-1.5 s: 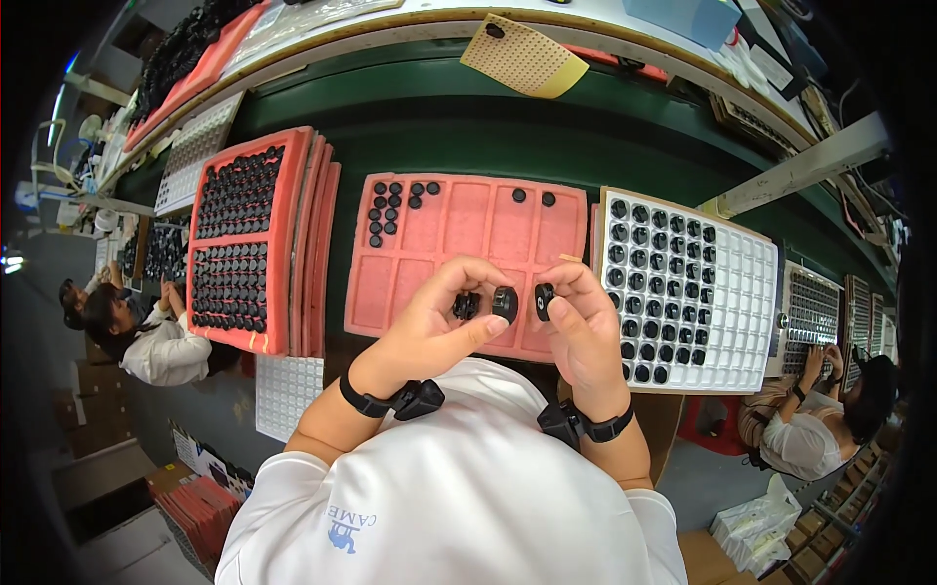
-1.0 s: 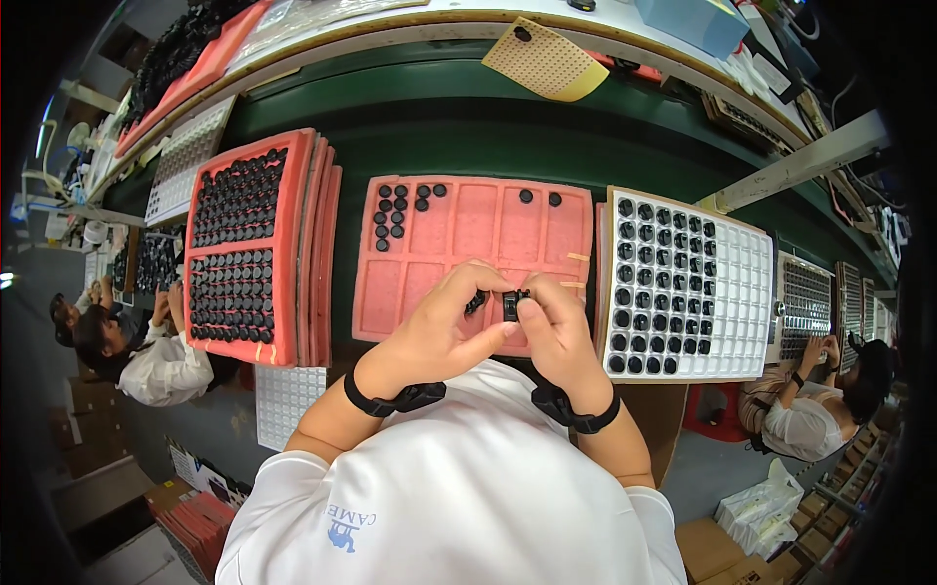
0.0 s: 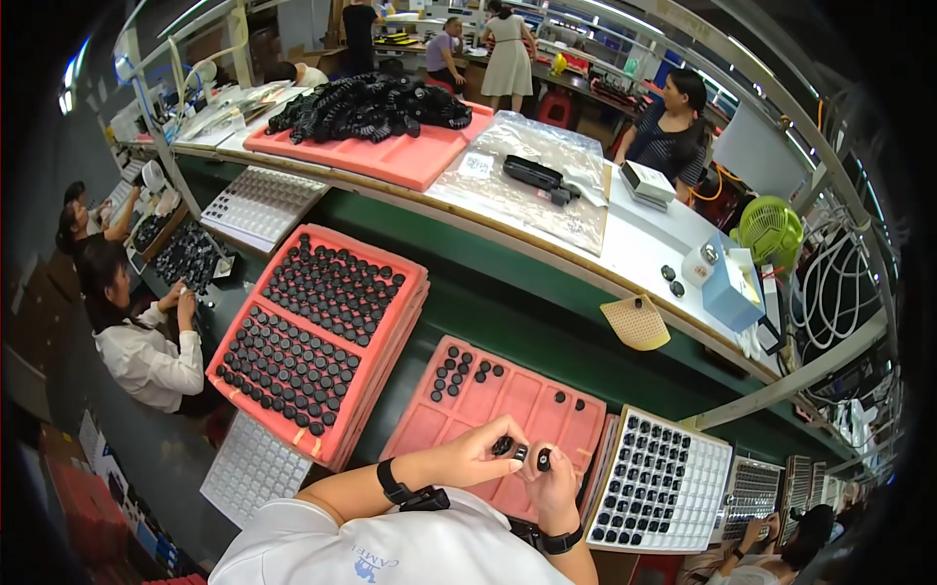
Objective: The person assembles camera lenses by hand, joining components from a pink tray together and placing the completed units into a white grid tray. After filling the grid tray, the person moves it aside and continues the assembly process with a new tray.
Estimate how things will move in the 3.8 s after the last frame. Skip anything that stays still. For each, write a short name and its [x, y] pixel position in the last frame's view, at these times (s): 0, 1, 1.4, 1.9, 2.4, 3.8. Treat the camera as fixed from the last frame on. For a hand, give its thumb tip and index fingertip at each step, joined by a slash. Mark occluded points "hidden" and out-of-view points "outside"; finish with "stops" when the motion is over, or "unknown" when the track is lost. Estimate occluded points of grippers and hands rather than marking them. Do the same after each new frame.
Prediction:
round black lens housing: [520, 453] [546, 453] [546, 448] [535, 440] [534, 445] [658, 531]
small black lens insert: [543, 459] [563, 462] [555, 451] [543, 442] [538, 448] hidden
round black lens housing: [501, 445] [528, 446] [529, 439] [514, 431] [509, 433] [618, 498]
left hand: [520, 468]/[527, 448] [543, 469]/[553, 448] [540, 462]/[549, 441] [528, 453]/[538, 430] [520, 450]/[532, 435] [613, 506]/[624, 494]
right hand: [543, 452]/[528, 469] [570, 447]/[551, 469] [569, 453]/[547, 462] [538, 452]/[548, 436] [533, 459]/[543, 447] [658, 537]/[665, 533]

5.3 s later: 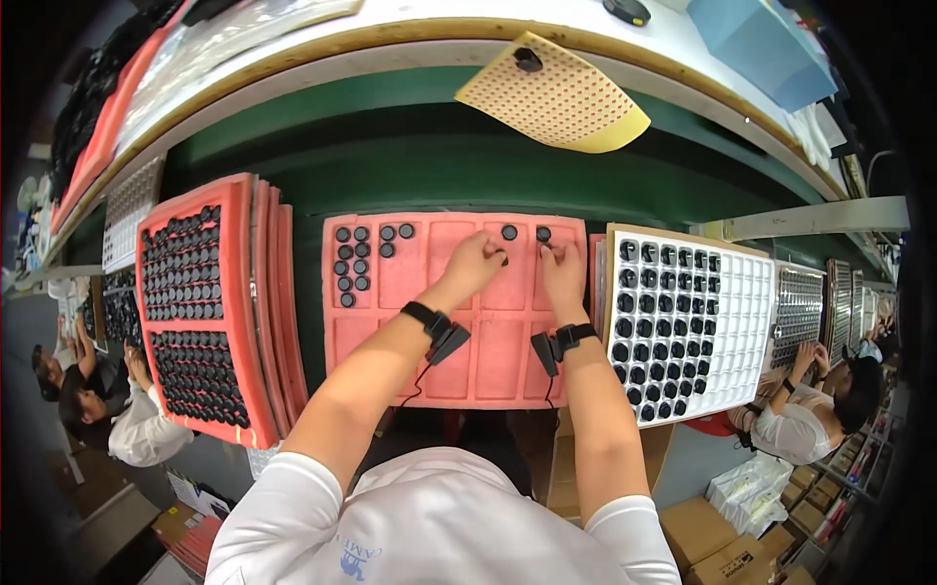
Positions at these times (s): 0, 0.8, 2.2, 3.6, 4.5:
round black lens housing: [501, 257] hidden [492, 402] [502, 426] [568, 388]
small black lens insert: [543, 234] [544, 249] [552, 487] [518, 517] [600, 434]
left hand: [501, 256]/[498, 252] [512, 240]/[504, 235] [480, 512]/[497, 459] [482, 529]/[497, 491] [548, 452]/[564, 415]
right hand: [545, 248]/[548, 247] [543, 251]/[547, 249] [583, 472]/[545, 450] [542, 509]/[513, 496] [598, 443]/[614, 429]

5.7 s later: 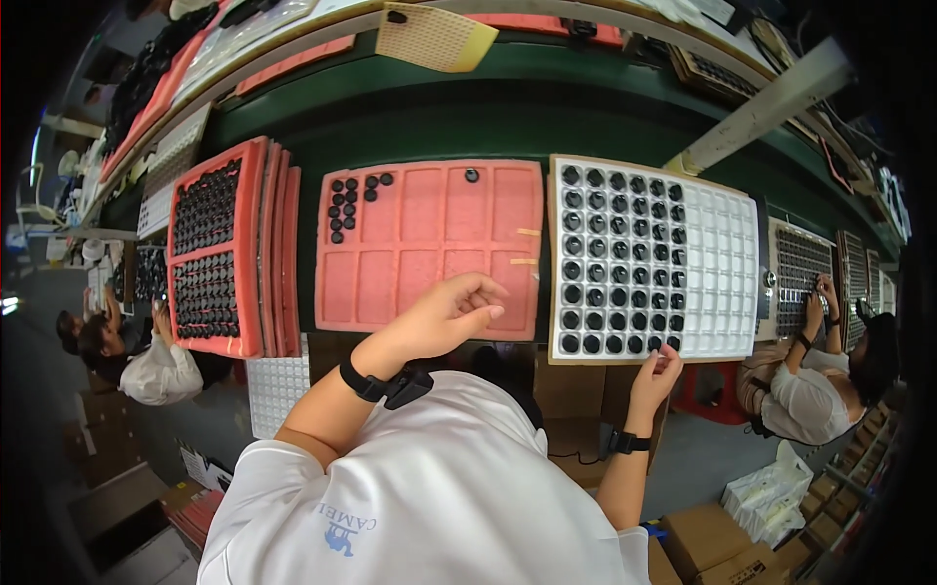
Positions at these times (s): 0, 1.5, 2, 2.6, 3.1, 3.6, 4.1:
left hand: [491, 314]/[498, 300] [553, 270]/[550, 261] [558, 281]/[555, 261] [557, 277]/[559, 266] [553, 274]/[555, 265] stops
right hand: [654, 351]/[663, 346] [726, 338]/[741, 343] [734, 341]/[746, 341] [735, 342]/[738, 342] [738, 341]/[739, 334] [743, 338]/[735, 339] [742, 339]/[743, 348]

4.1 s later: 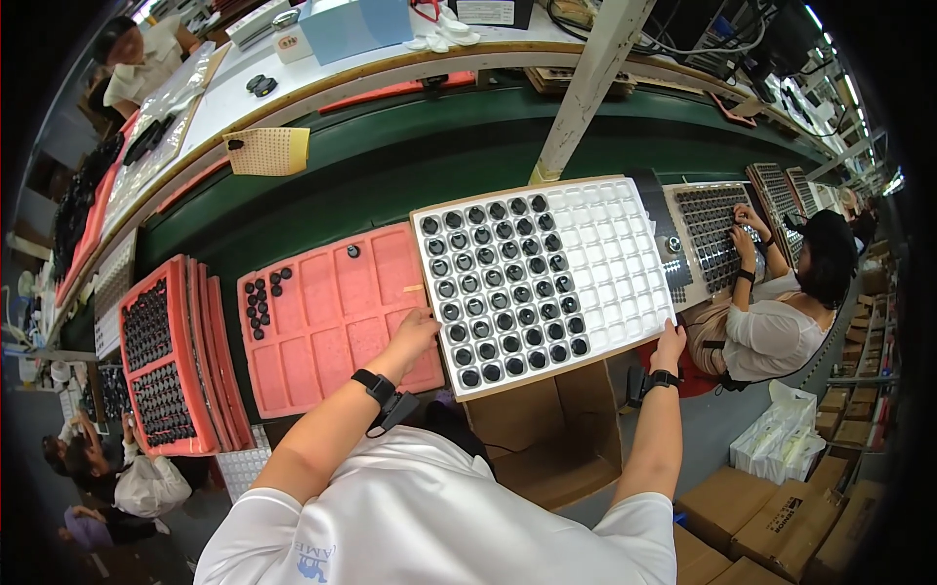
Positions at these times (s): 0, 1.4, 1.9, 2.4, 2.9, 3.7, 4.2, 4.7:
round black lens housing: [558, 352] [555, 355] [556, 356] [557, 357] [558, 359] [548, 368] [537, 401] [520, 400]
round black lens housing: [578, 347] [575, 354] [579, 354] [581, 354] [583, 357] [575, 367] [565, 408] [545, 416]
white grid tray of black lenses on cardboard: [546, 282] [545, 278] [547, 279] [546, 278] [549, 278] [552, 280] [569, 312] [575, 329]
left hand: [438, 321]/[437, 312] [433, 318]/[432, 320] [435, 315]/[438, 321] [437, 315]/[438, 320] [434, 317]/[435, 322] [428, 300]/[431, 305] [443, 295]/[447, 300] [481, 263]/[482, 275]
right hand: [669, 317]/[676, 324] [651, 253]/[662, 255] [661, 251]/[668, 267] [666, 251]/[672, 267] [671, 248]/[678, 263] [681, 272]/[677, 281] [696, 352]/[690, 354] [681, 416]/[674, 418]

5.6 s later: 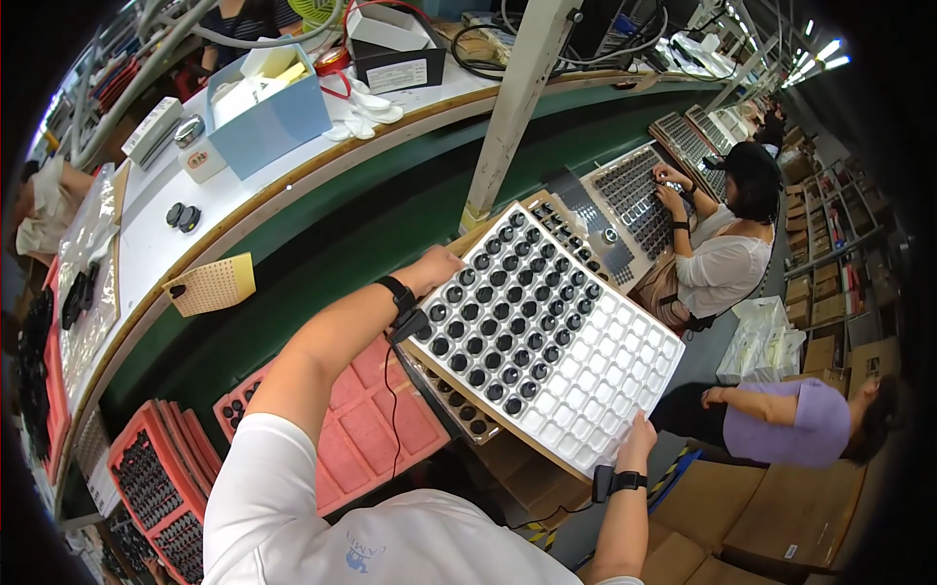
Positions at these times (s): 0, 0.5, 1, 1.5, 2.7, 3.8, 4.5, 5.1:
round black lens housing: [493, 392] [475, 380] [472, 378] [465, 377] [568, 308] [570, 311] [604, 329] [604, 359]
round black lens housing: [512, 405] [492, 395] [488, 394] [482, 392] [578, 295] [582, 299] [621, 321] [621, 363]
white grid tray of black lenses on cardboard: [546, 338] [535, 332] [529, 332] [519, 331] [518, 351] [521, 350] [548, 356] [538, 352]
left hand: [464, 267]/[463, 275] [453, 255]/[450, 262] [445, 253]/[442, 258] [413, 249]/[409, 244] [456, 397]/[453, 386] [461, 398]/[447, 384] [462, 367]/[457, 348] [470, 305]/[479, 296]
right hand: [641, 410]/[632, 411] [622, 413]/[614, 413] [606, 415]/[604, 410] [614, 389]/[633, 371] [584, 280]/[583, 273] [586, 283]/[583, 275] [624, 310]/[621, 302] [630, 354]/[627, 346]

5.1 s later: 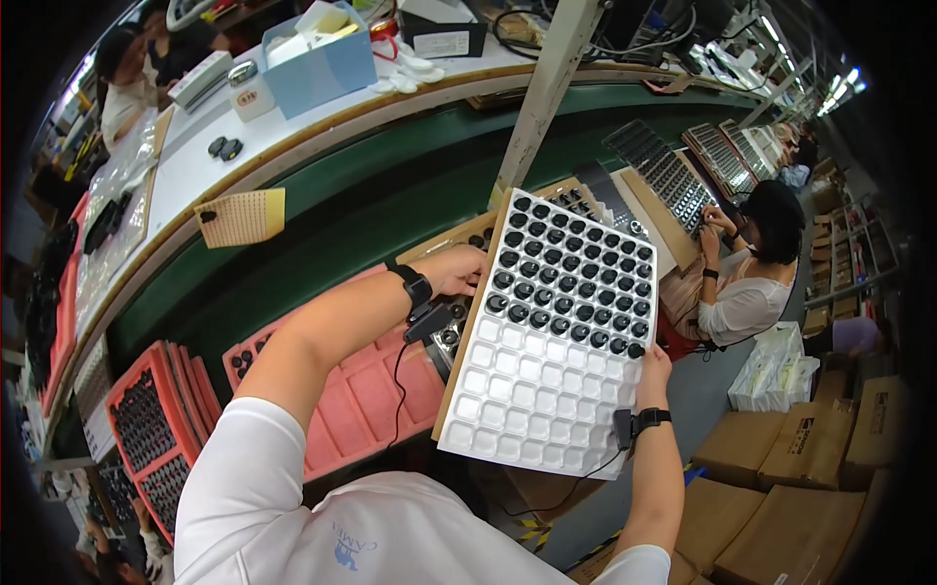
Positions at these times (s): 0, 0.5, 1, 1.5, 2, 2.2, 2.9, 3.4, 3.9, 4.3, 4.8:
round black lens housing: [618, 345] [603, 346] [588, 340] [578, 339] [578, 336] [579, 335] [572, 332] [567, 325] stops
round black lens housing: [635, 351] [619, 356] [602, 354] [591, 354] [590, 350] [591, 349] [585, 348] [577, 343] stops
white grid tray of black lenses on cardboard: [553, 332] [545, 313] [536, 302] [532, 299] [532, 299] [529, 303] [527, 301] [525, 291] stops
left hand: [490, 275]/[500, 267] [507, 239]/[514, 234] [520, 224]/[522, 222] [519, 224]/[523, 223] [505, 216]/[507, 209] [464, 205]/[469, 195] [425, 328]/[429, 324] [429, 302]/[425, 289] [425, 288]/[416, 277] [421, 296]/[404, 289] [443, 344]/[418, 321]
right hand: [645, 347]/[642, 339] [630, 362]/[631, 354] [612, 362]/[615, 356] [600, 366]/[603, 360] [597, 360]/[598, 354] [596, 363]/[601, 360] [629, 323]/[629, 324] [631, 312]/[625, 305] [633, 316]/[629, 310] [635, 326]/[625, 313] [608, 344]/[605, 333]

